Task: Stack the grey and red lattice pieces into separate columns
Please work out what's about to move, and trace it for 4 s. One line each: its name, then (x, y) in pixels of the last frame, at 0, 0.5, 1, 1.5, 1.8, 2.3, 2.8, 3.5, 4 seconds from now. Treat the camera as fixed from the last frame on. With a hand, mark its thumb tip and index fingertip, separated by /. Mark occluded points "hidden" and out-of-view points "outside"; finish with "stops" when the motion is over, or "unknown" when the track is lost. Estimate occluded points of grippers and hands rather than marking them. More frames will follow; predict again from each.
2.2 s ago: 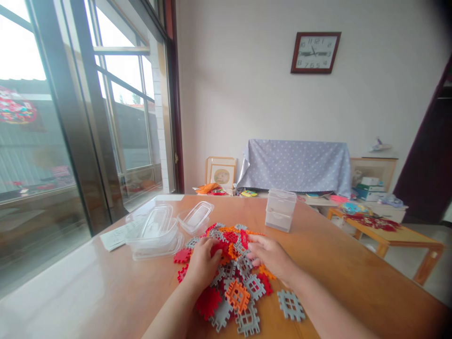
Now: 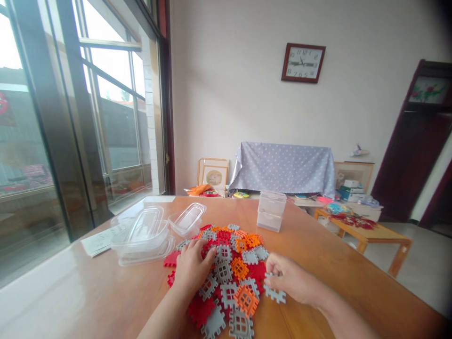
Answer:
pile of grey, red and orange lattice pieces: (222, 273) (224, 269) (217, 261) (219, 265) (216, 268) (220, 274) (220, 274) (223, 265) (226, 284)
orange lattice piece: hidden hidden (232, 235) (230, 230) (219, 227) (236, 253) (236, 253) hidden hidden
left hand: (214, 248)/(210, 245) (224, 255)/(222, 237) (230, 273)/(232, 254) (228, 272)/(230, 257) (222, 254)/(216, 241) (228, 266)/(228, 252) (230, 269)/(230, 255) (226, 261)/(227, 259) (215, 277)/(214, 259)
right hand: (267, 280)/(270, 276) (246, 226)/(248, 226) unknown

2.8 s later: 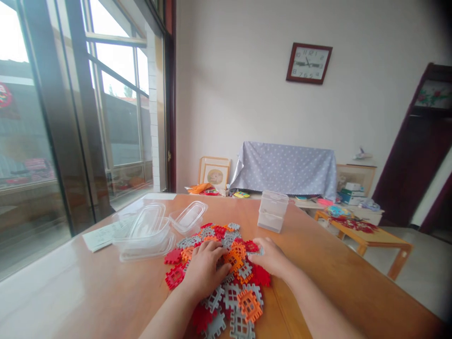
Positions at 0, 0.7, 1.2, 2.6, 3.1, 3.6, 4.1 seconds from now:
pile of grey, red and orange lattice pieces: (221, 273) (224, 265) (228, 283) (225, 270) (222, 265) (229, 268) (229, 266)
left hand: (231, 268)/(231, 255) (227, 260)/(229, 259) (216, 276)/(215, 258) (220, 314)/(219, 288) (212, 296)/(216, 279) (204, 283)/(207, 271) unknown
right hand: (250, 258)/(252, 244) (259, 246)/(254, 238) (249, 325)/(246, 273) (235, 326)/(234, 274) (234, 327)/(233, 274) (239, 320)/(237, 288) (238, 319)/(236, 287)

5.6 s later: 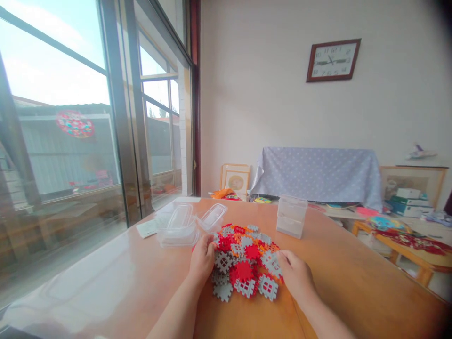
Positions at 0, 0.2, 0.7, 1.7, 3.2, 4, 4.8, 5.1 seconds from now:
pile of grey, red and orange lattice pieces: (242, 259) (244, 260) (239, 261) (232, 256) (239, 255) (232, 256) (233, 255) (233, 261)
left hand: (213, 244)/(216, 240) (212, 244)/(215, 239) (232, 255)/(226, 239) (232, 259)/(228, 248) (227, 250)/(224, 246) (226, 246)/(226, 246) (228, 246)/(223, 247) (228, 244)/(218, 232)
right hand: (279, 253)/(275, 259) (275, 244)/(271, 249) (252, 224)/(250, 227) unknown

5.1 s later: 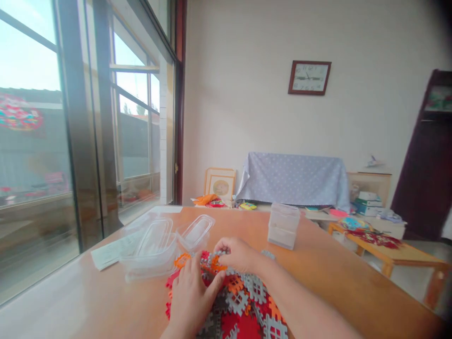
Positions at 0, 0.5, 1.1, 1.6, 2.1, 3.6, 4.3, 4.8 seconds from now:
pile of grey, red and orange lattice pieces: (226, 297) (225, 283) (229, 299) (232, 299) (232, 301) (233, 291) (233, 297) (233, 290)
left hand: (220, 272)/(206, 255) (229, 284)/(219, 265) (213, 280)/(210, 274) (204, 260)/(205, 256) (275, 319)/(262, 271) (251, 259)/(242, 243) (231, 248)/(227, 247) (256, 245)/(251, 242)
right hand: (222, 264)/(215, 256) (265, 278)/(263, 269) (262, 292)/(256, 279) (272, 272)/(265, 255) (286, 259)/(273, 257) (286, 260)/(280, 265) (290, 260)/(283, 265) (275, 269)/(276, 255)

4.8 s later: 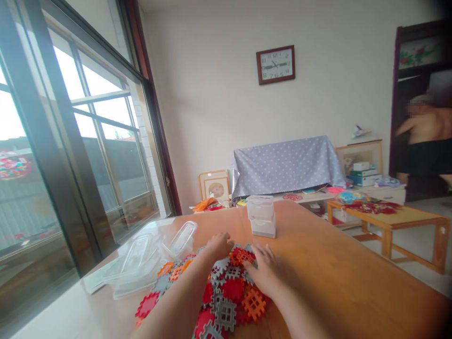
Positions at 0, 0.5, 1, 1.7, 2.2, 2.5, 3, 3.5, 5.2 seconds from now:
pile of grey, red and orange lattice pieces: (215, 289) (217, 290) (217, 290) (217, 290) (217, 290) (210, 301) (205, 300) (203, 304) (180, 309)
solid grey lattice piece: (249, 249) (249, 249) (249, 247) (249, 245) (208, 258) (215, 266) hidden hidden hidden
left hand: (233, 242)/(230, 239) (247, 237)/(238, 244) unknown
right hand: (248, 260)/(252, 247) (244, 272)/(245, 257) (251, 263)/(251, 246) (259, 254)/(257, 249) (262, 255)/(261, 255) (253, 265)/(267, 275) (250, 270)/(254, 267) (238, 264)/(240, 262) unknown

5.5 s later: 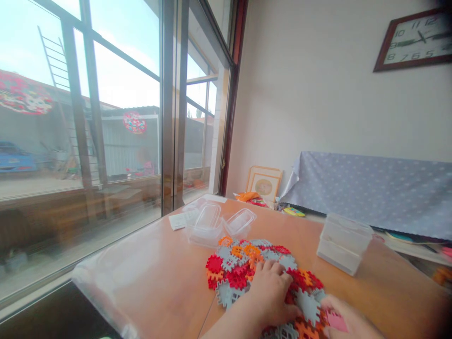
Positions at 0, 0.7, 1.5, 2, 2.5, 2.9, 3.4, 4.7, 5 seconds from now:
pile of grey, red and orange lattice pieces: (261, 282) (275, 290) (286, 283) (304, 276) stops
solid grey lattice piece: hidden hidden hidden (287, 275) (296, 281) (310, 296) (330, 290) (316, 293) (320, 293)
left hand: (307, 322)/(297, 290) (283, 277)/(290, 271) (307, 298)/(310, 306) (284, 265)/(286, 262) (296, 270)/(292, 262) (308, 277)/(296, 263) (302, 279)/(298, 274) (302, 276)/(300, 279) (301, 276)/(300, 279)

